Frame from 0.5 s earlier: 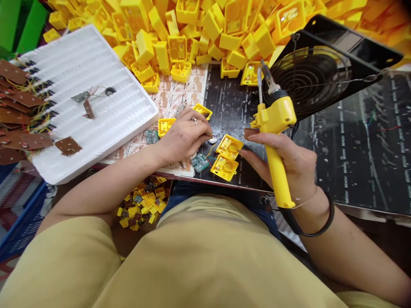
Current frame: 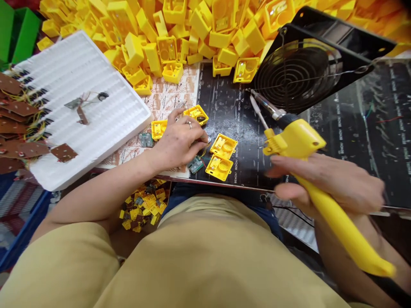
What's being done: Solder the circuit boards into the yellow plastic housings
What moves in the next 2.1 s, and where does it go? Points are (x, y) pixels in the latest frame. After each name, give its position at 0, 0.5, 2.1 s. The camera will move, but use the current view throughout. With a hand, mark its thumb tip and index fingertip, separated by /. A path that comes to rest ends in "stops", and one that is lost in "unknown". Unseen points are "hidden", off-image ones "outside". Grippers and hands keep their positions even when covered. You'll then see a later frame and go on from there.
yellow soldering gun: (297, 141) (279, 176) (285, 168)
right hand: (270, 184)/(275, 159) (281, 194)/(289, 179) (286, 187)/(298, 192)

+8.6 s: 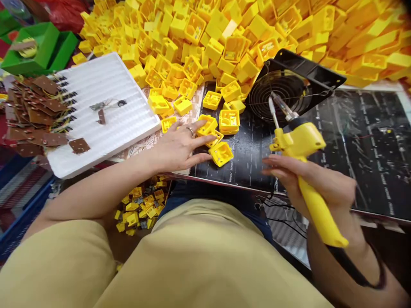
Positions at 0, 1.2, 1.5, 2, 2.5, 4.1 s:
yellow soldering gun: (299, 142) (253, 139) (229, 139) (249, 138) (245, 139) (245, 135)
yellow plastic housing: (221, 154) (209, 158) stops
yellow plastic housing: hidden (187, 147) (184, 143) (184, 158) (194, 156) (193, 152)
green circuit board with buzzer: (97, 106) (97, 106) (97, 106) (97, 106) (97, 106) (96, 119)
left hand: (209, 153)/(214, 137) (185, 149)/(198, 142) (186, 149)/(186, 137) (195, 166)/(192, 141) (184, 160)/(205, 150) (110, 101)/(108, 107)
right hand: (273, 172)/(268, 161) (224, 177)/(228, 158) (211, 169)/(208, 156) (224, 177)/(226, 155) (215, 172)/(221, 149) (221, 158)/(214, 151)

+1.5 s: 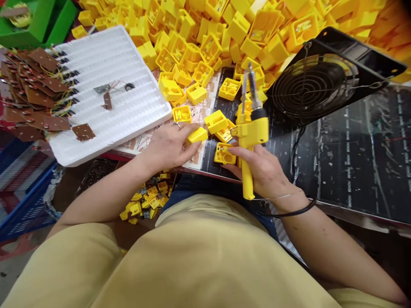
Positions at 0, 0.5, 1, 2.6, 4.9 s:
yellow soldering gun: (252, 133) (276, 133) (273, 134) (275, 129) hidden
yellow plastic housing: (198, 135) (197, 151) (208, 150) (208, 146) (208, 146)
green circuit board with buzzer: (101, 88) (101, 88) (101, 88) (103, 102) (184, 149)
left hand: (200, 141)/(199, 128) (209, 161)/(206, 133) (196, 154)/(220, 144) (119, 81)/(116, 88) (195, 137)/(197, 138)
right hand: (226, 164)/(227, 150) (240, 173)/(246, 150) (230, 169)/(243, 143) (240, 154)/(234, 146) unknown

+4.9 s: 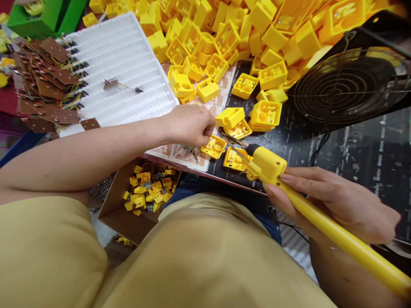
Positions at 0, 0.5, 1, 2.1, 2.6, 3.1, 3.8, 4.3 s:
yellow soldering gun: hidden hidden (264, 177) hidden hidden hidden (273, 137) hidden
small brown circuit board with buzzer: (110, 84) (110, 84) (110, 84) (110, 84) (108, 86) (191, 154) hidden hidden
left hand: (202, 137)/(203, 138) (200, 135)/(202, 139) (198, 143)/(200, 147) (201, 141)/(203, 143) (124, 84)/(125, 88) (202, 146)/(205, 148) (218, 149)/(219, 151) (222, 151)/(219, 156)

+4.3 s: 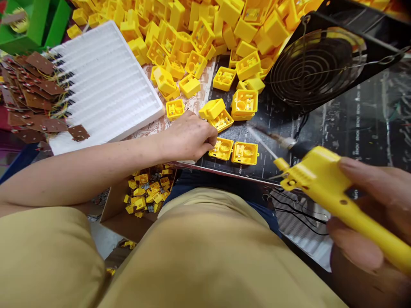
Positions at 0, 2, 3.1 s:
yellow soldering gun: hidden (294, 167) (330, 136)

